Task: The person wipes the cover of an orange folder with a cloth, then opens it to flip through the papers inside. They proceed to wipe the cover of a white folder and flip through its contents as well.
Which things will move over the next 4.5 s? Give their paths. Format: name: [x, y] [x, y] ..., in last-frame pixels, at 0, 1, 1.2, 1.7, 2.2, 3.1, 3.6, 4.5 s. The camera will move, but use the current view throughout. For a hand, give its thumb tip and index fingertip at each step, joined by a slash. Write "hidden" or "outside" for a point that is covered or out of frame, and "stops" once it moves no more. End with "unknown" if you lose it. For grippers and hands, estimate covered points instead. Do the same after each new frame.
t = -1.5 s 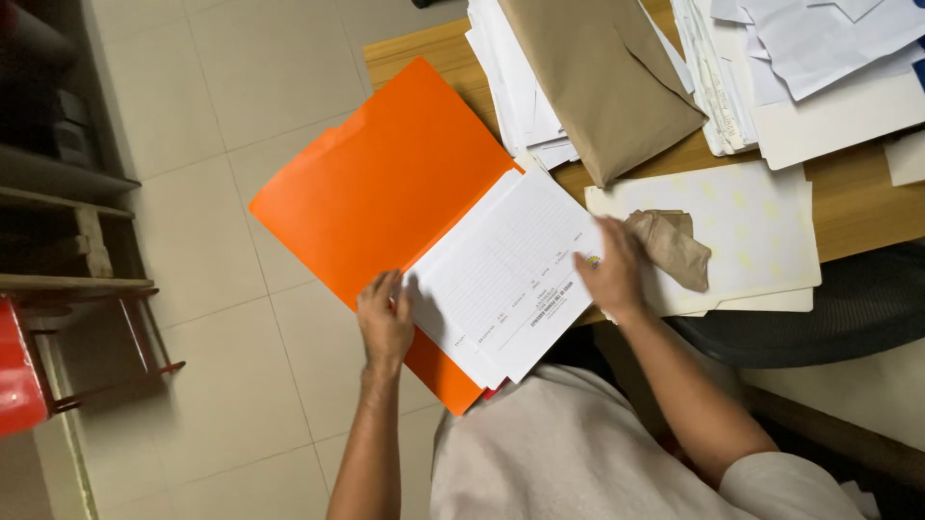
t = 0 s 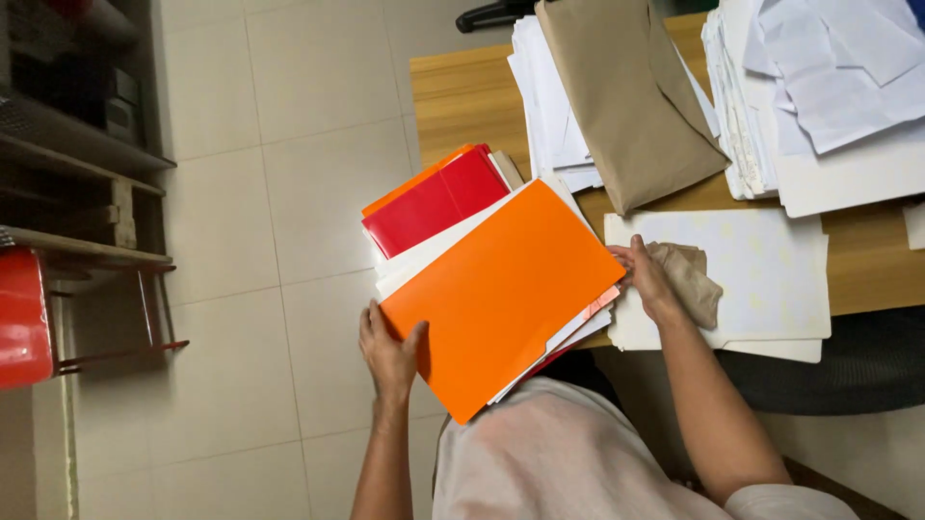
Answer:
brown cloth: [687, 282] [687, 282] [687, 282] [663, 273] [658, 310] [656, 288] [588, 316] [441, 377]
white sheet with yellow pattern: [730, 274] [730, 274] [730, 274] [730, 274] [717, 273] [865, 264] [763, 319] [553, 288]
left hand: [423, 323]/[375, 299] [540, 302]/[529, 283] [689, 313]/[680, 282] [666, 288]/[661, 274] [657, 320]/[641, 289] [644, 279]/[638, 284] [623, 283]/[631, 278] [454, 372]/[448, 357]
right hand: [636, 238]/[606, 249] [707, 287]/[723, 270] [721, 308]/[744, 273] [720, 340]/[733, 281] [773, 293]/[804, 263] outside [855, 346]/[855, 346] [630, 283]/[618, 264]

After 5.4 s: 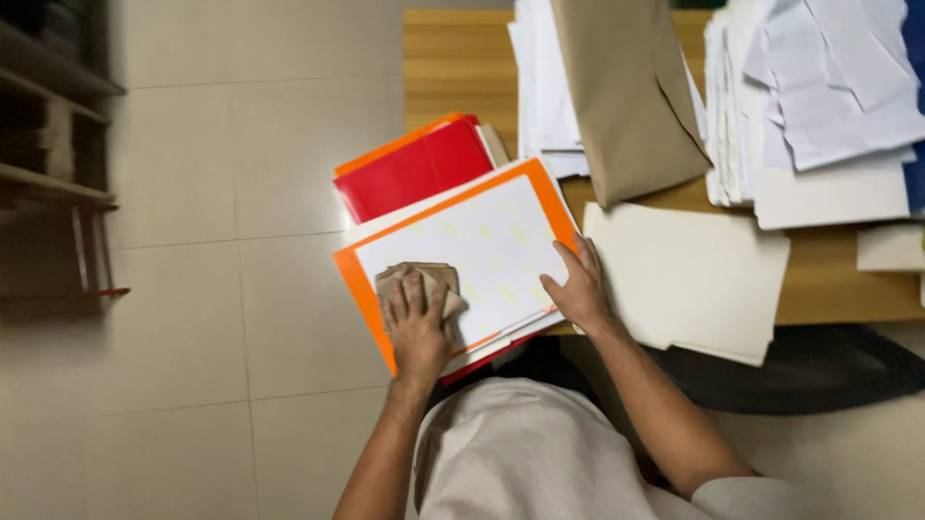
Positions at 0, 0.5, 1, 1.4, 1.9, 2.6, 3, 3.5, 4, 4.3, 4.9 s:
brown cloth: [422, 289] [439, 279] [706, 256] [654, 258] [651, 255] [694, 202] [834, 219] [870, 255] [834, 270] [703, 209] [775, 291]
white folder labeled Attendance: [685, 279] [685, 279] [685, 279] [690, 272] [737, 285] [775, 288] [774, 269] [747, 267] [816, 242] [851, 240] [781, 243]
left hand: [452, 319]/[444, 282] [436, 299]/[432, 259] [683, 274]/[702, 237] [657, 292]/[664, 258] [645, 272]/[633, 256] [730, 224]/[730, 213] [859, 263]/[893, 220] [876, 307]/[900, 256] [860, 314]/[855, 257] [734, 235]/[710, 188] [810, 331]/[793, 277]
right hand: [542, 278]/[557, 242] [656, 290]/[678, 267] [736, 268]/[770, 252] [748, 258]/[765, 249] [781, 305]/[764, 288] [815, 313]/[794, 292] [820, 301]/[803, 276] [802, 308]/[787, 287] [874, 304]/[815, 279] [897, 305]/[838, 269] [847, 295]/[788, 271]

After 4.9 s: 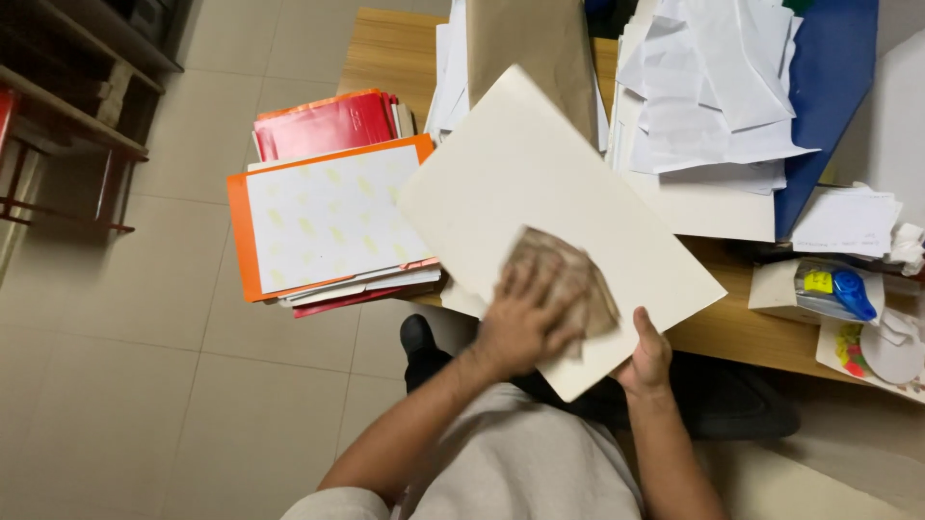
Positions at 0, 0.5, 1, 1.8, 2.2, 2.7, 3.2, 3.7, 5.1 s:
brown cloth: [561, 286] [631, 250] [510, 172] [593, 209] [644, 249] [541, 149] [471, 166] [568, 286] [550, 296]
white folder labeled Attendance: [552, 231] [513, 288] [570, 298] [604, 285] [563, 294] [630, 288] [690, 193] [647, 165] [688, 128]
left hand: [584, 332]/[582, 276] [648, 325]/[670, 274] [515, 177]/[505, 154] [583, 230]/[606, 169] [647, 269]/[609, 231] [547, 153]/[527, 120] [473, 142]/[474, 146] [567, 259]/[568, 246] [547, 271]/[547, 261]
right hand: [640, 309]/[615, 283] [610, 311]/[611, 277] [666, 326]/[659, 298] [687, 319]/[691, 286] [652, 315]/[648, 289] [731, 324]/[728, 286] [762, 296]/[782, 259] [675, 278]/[685, 259] [645, 230]/[672, 201]

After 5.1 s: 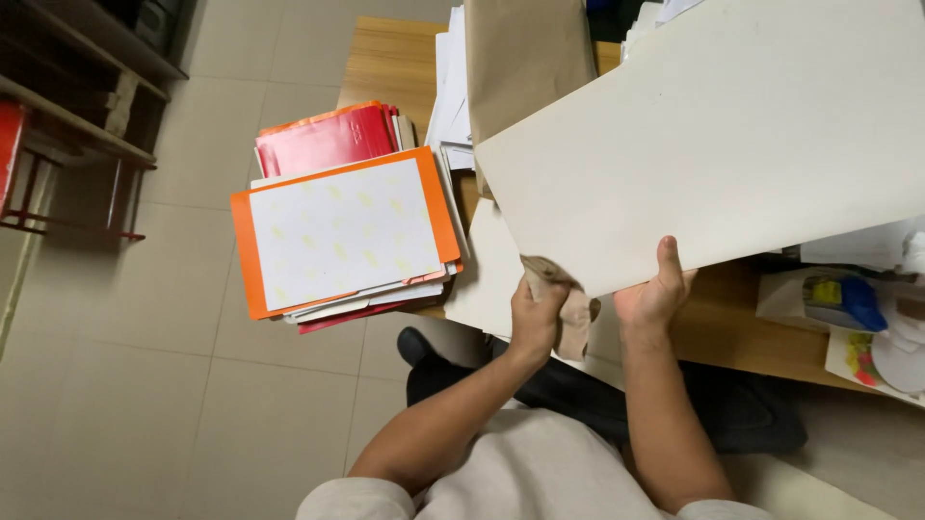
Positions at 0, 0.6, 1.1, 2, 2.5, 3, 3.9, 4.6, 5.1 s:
brown cloth: [564, 303] [462, 256] [490, 275] [461, 254] [361, 275] [277, 294] [366, 256] [496, 104] [503, 76]
white folder labeled Attendance: [708, 137] [551, 95] [484, 131] [456, 137] [273, 179] [344, 226] [351, 212] stops
white folder labeled Homeowners: [494, 282] [494, 282] [494, 282] [494, 282] [494, 282] [494, 282] [494, 282] [494, 282] [590, 262]
left hand: [561, 278]/[559, 268] [432, 233]/[430, 230] [427, 308]/[442, 242] [389, 184]/[386, 136] [268, 162]/[288, 139] [244, 232]/[257, 232] [312, 221]/[319, 189] [436, 65]/[412, 39] [565, 324]/[573, 269]
right hand: [662, 238]/[687, 208] [561, 209]/[587, 177] [485, 211]/[469, 190] [418, 270]/[413, 256] [366, 230]/[309, 184] [401, 277]/[374, 243] [354, 254]/[355, 235] [616, 297]/[633, 290] [669, 309]/[690, 310]

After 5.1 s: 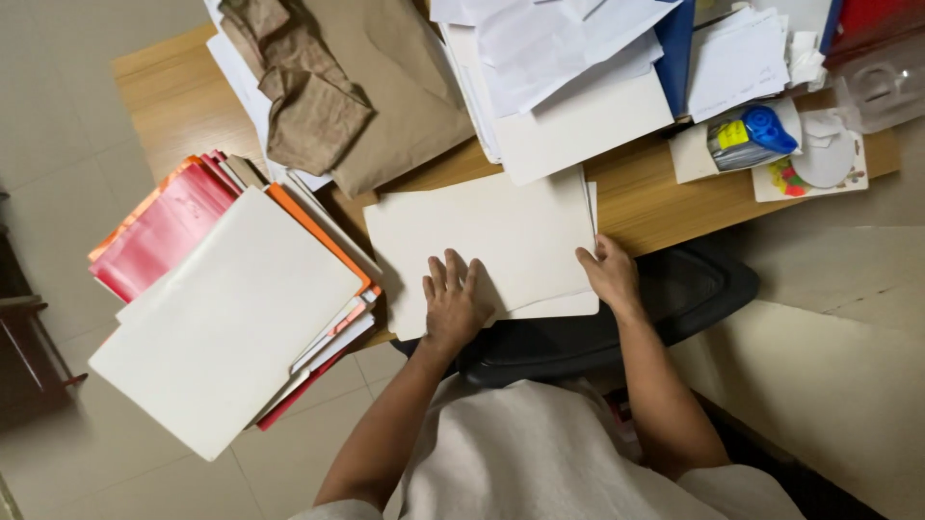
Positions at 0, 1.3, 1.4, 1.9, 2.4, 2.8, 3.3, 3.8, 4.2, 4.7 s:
white folder labeled Homeowners: [484, 248] [516, 240] [515, 241] [504, 239] [510, 236] [516, 239] [516, 246] [539, 226] [485, 242] [356, 247]
stack of white papers: hidden [569, 291] [560, 288] [511, 264] [517, 258] [522, 270] [522, 280] [533, 283] [489, 305] [395, 336]
left hand: [494, 312]/[474, 258] [518, 293]/[523, 284] [511, 289]/[517, 278] [482, 222]/[486, 208] [472, 231]/[474, 216] [484, 234]/[486, 220] [480, 237]/[486, 222] [402, 202]/[368, 161] [341, 268]/[285, 225] [179, 306]/[178, 293]
right hand: [576, 251]/[597, 237] [604, 245]/[592, 241] [603, 249]/[592, 245] [577, 270]/[572, 261] [598, 253]/[601, 243] [606, 255]/[620, 227] [595, 275]/[593, 249] [632, 292]/[621, 256] [590, 309]/[577, 275] [473, 308]/[463, 278]

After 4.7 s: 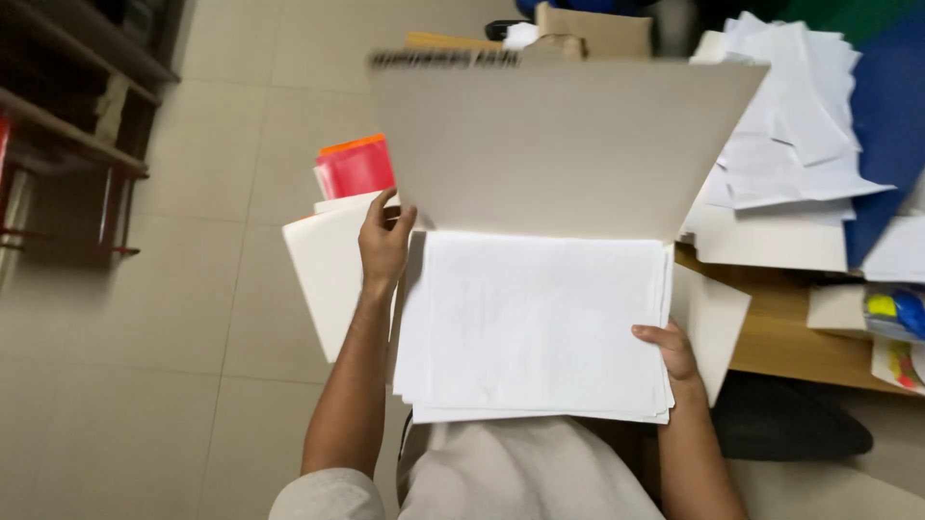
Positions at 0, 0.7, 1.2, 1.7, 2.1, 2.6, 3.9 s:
white folder labeled Homeowners: [549, 234] [534, 210] [555, 201] [541, 213] [519, 224] [456, 227] [459, 203]
stack of white papers: [538, 325] [511, 281] [519, 278] [521, 290] [505, 300] [460, 298] [457, 265]
left hand: [412, 206]/[404, 198] [382, 257]/[375, 246] [468, 365]/[475, 344] [396, 236]/[383, 205] [409, 264]/[378, 234] [373, 278]/[357, 254] [436, 308]/[388, 289]
right hand: [636, 330]/[624, 303] [601, 307]/[595, 279] [611, 325]/[608, 290] [604, 332]/[602, 300] [584, 330]/[579, 306] [533, 297]/[532, 282] [535, 316]/[535, 291]

